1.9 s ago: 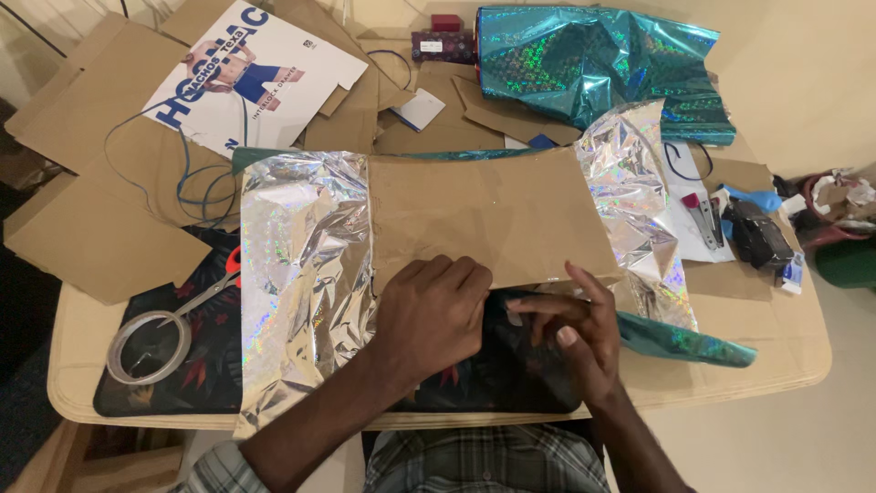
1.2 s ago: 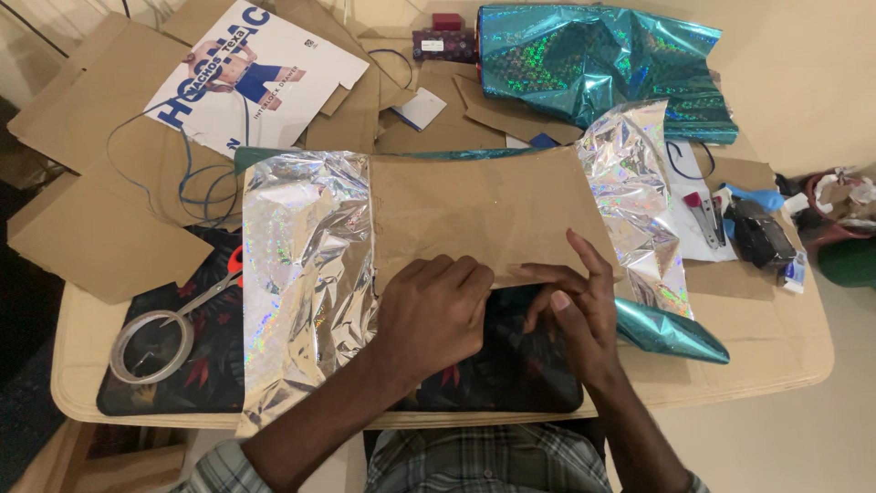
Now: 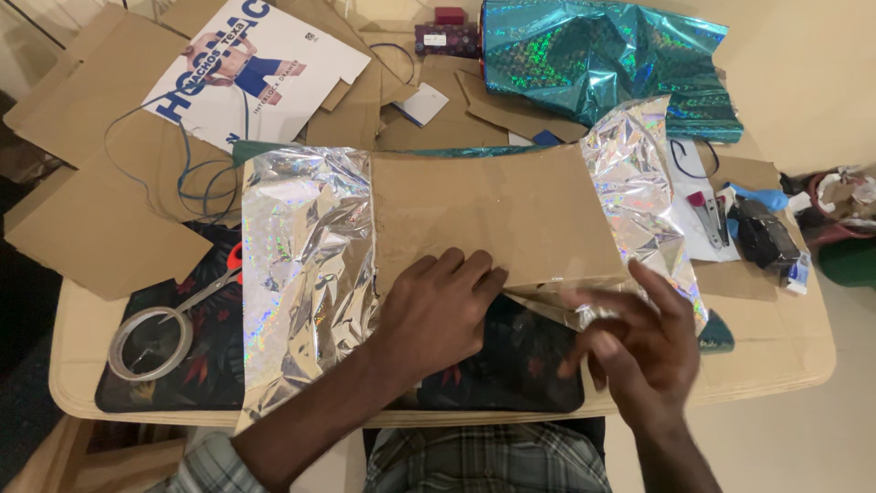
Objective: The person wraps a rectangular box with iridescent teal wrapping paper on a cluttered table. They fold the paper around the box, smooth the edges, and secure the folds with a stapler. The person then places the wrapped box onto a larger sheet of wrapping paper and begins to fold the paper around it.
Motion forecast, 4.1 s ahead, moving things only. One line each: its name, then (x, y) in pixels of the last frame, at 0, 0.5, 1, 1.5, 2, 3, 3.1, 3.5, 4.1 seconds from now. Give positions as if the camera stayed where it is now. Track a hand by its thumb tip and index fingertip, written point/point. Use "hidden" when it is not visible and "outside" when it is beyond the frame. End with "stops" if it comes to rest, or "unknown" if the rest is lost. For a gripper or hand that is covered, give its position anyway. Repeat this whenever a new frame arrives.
left hand: (471, 312)/(494, 277) (477, 301)/(496, 272) (478, 300)/(492, 276) (472, 303)/(505, 274) (466, 307)/(504, 262) (478, 294)/(492, 244) (480, 295)/(489, 231) (498, 332)/(478, 243) (471, 306)/(480, 254)
right hand: (605, 337)/(641, 265) (536, 340)/(566, 283) (527, 304)/(579, 258) (527, 291)/(574, 245) (523, 285)/(571, 231) (514, 291)/(516, 267) (515, 289)/(515, 267) (521, 306)/(521, 271) (532, 330)/(545, 246)

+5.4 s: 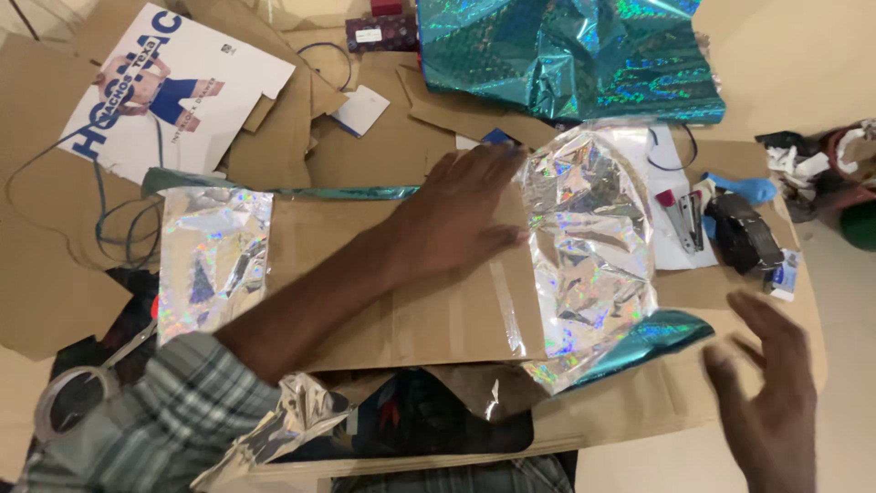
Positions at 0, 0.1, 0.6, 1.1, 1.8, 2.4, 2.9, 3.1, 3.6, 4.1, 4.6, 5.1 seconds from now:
brown cardboard box: (404, 281) (406, 280) (402, 273) (400, 274) (383, 286) (383, 291) (382, 281) (383, 281) (396, 277) (379, 293) stops
teal and silver wrapping paper sheet: (591, 253) (595, 253) (592, 249) (589, 224) (581, 240) (579, 263) (583, 259) (587, 255) (591, 240) (580, 239) (571, 232) (557, 254)
left hand: (524, 237)/(519, 145) (521, 273)/(531, 187) (526, 404)/(527, 329) (570, 341)/(557, 322) (550, 326)/(533, 330) (573, 383)/(610, 307) (553, 252)/(572, 216) (536, 241)/(554, 210) (543, 214)/(562, 165) (531, 198)/(513, 163) (513, 212)/(508, 155) (512, 209)/(513, 149)
right hand: (704, 356)/(735, 310) (631, 405)/(669, 320) (628, 350)/(625, 334) (609, 309)/(609, 294) (655, 313)/(664, 296) (591, 285)/(597, 276) (600, 245)/(610, 225) (627, 280)/(626, 268) (567, 300)/(522, 256) (557, 291)/(513, 240) (554, 253)/(538, 224) (594, 190)/(590, 174)

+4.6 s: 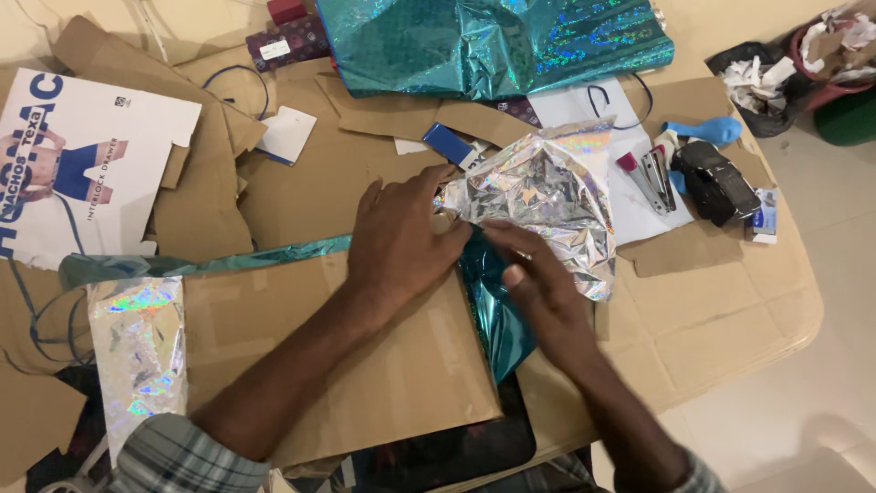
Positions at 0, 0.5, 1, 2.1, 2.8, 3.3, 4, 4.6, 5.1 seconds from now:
teal and silver wrapping paper sheet: (527, 240) (518, 262) (512, 284) (529, 265) (539, 253) (535, 264) (544, 253) (534, 253) (536, 253)
left hand: (464, 227)/(446, 166) (461, 225)/(450, 158) (458, 231)/(464, 162) (469, 222)/(488, 193) (471, 234)/(497, 223) (474, 231)/(497, 210) (469, 236)/(486, 221) (469, 232)/(476, 231) (466, 229)/(482, 216)
right hand: (509, 273)/(490, 238) (545, 186)/(538, 167) (562, 288)/(550, 269) (523, 339)/(514, 300) (493, 294)/(486, 256) (620, 278)/(596, 275) (628, 234)/(626, 230) (605, 282)/(607, 250) (611, 269)/(608, 246)

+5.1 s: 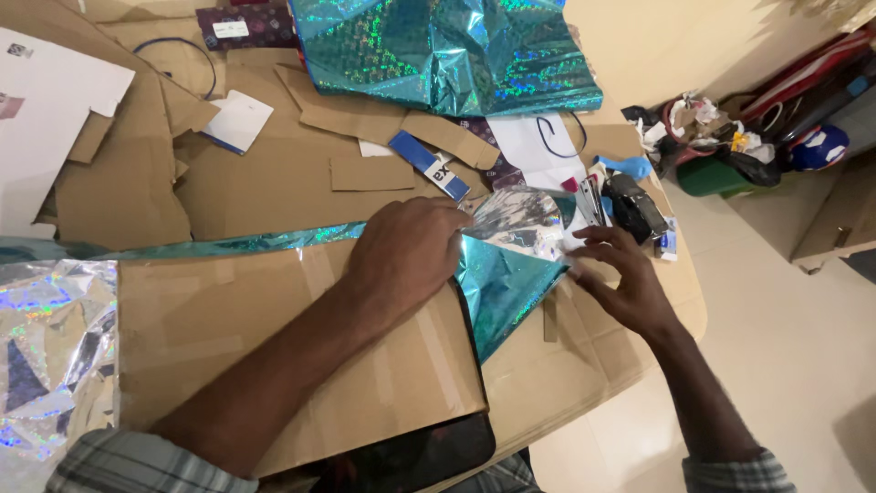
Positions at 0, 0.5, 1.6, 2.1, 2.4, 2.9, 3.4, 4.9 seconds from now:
brown cardboard box: (294, 351) (306, 355) (315, 369) (319, 368) (323, 370) (334, 373) stops
teal and silver wrapping paper sheet: (509, 263) (514, 263) (525, 267) (515, 275) (517, 274) (530, 270) (525, 280) (525, 308)
left hand: (452, 235)/(465, 224) (456, 237)/(473, 224) (478, 230)/(487, 224) (478, 241)/(479, 236) (481, 250)/(479, 241) (476, 268)/(475, 260) (467, 273)/(472, 265) (493, 286)/(476, 281)
right hand: (570, 279)/(569, 258) (559, 314)/(535, 288) (510, 276)/(454, 251) (539, 321)/(476, 284) (510, 304)/(453, 276) (517, 277)/(458, 257) (499, 316)/(452, 284) (548, 398)/(513, 374)

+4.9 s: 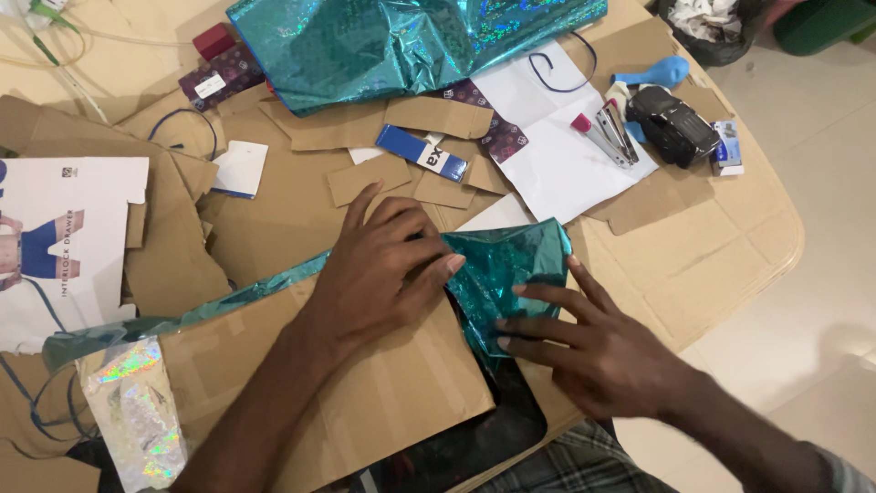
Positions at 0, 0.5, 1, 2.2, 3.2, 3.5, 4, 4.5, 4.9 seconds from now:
brown cardboard box: (322, 381) (318, 383) (321, 379) (321, 390) (326, 384) (334, 388) (338, 394) (342, 412) (341, 403)
teal and silver wrapping paper sheet: (506, 277) (507, 281) (496, 285) (514, 306) (486, 325) (492, 320) (484, 319) (453, 335) (457, 321)
left hand: (458, 266)/(447, 261) (457, 267)/(444, 267) (456, 268)/(443, 266) (437, 292)/(432, 286) (444, 295)/(452, 281) (448, 291)/(453, 272) (435, 275)/(454, 206) (417, 355)/(471, 294) (410, 305)/(429, 282)
right hand: (558, 360)/(507, 345) (537, 250)/(535, 235) (507, 260)/(508, 252) (481, 243)/(455, 244) (468, 266)/(455, 254) (458, 279)/(461, 257) (459, 269)/(453, 205) (532, 287)/(453, 192) (579, 248)/(480, 177)

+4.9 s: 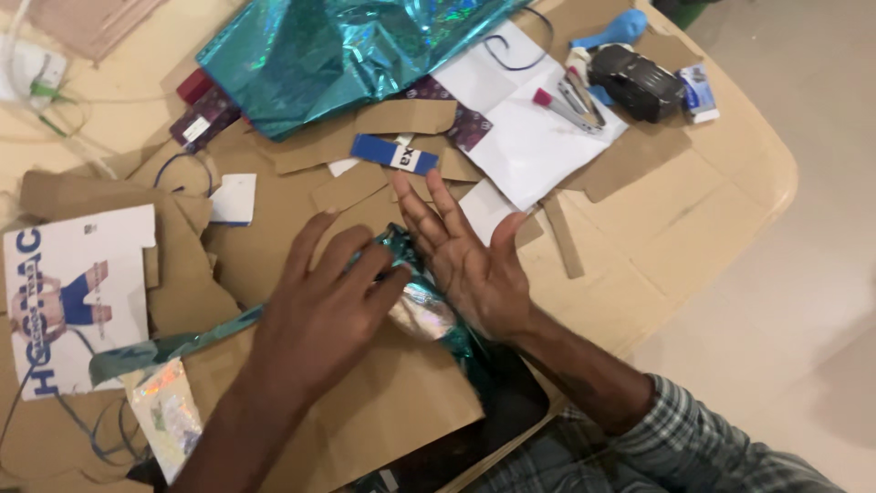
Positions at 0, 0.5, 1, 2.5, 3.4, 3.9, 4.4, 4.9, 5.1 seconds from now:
brown cardboard box: (328, 397) (317, 404) (316, 416) (309, 400) (324, 395) (314, 404) (309, 407) stops
teal and silver wrapping paper sheet: (427, 304) (409, 319) (402, 307) (422, 294) (435, 278) (440, 328) (425, 332) (428, 334) (428, 340)
left hand: (383, 297)/(397, 273) (364, 320)/(382, 286) (355, 320)/(381, 278) (413, 324)/(386, 271) (549, 391)/(447, 365) (480, 417)/(456, 358) (438, 378)/(414, 362) (428, 358)/(399, 316) (412, 354)/(398, 312)
right hand: (522, 214)/(429, 167) (481, 341)/(472, 293) (443, 363)/(436, 333) (453, 272)/(445, 258) (466, 270)/(452, 251) (451, 293)/(438, 278) (437, 320)/(414, 307) (503, 265)/(477, 231) (492, 367)/(459, 326)

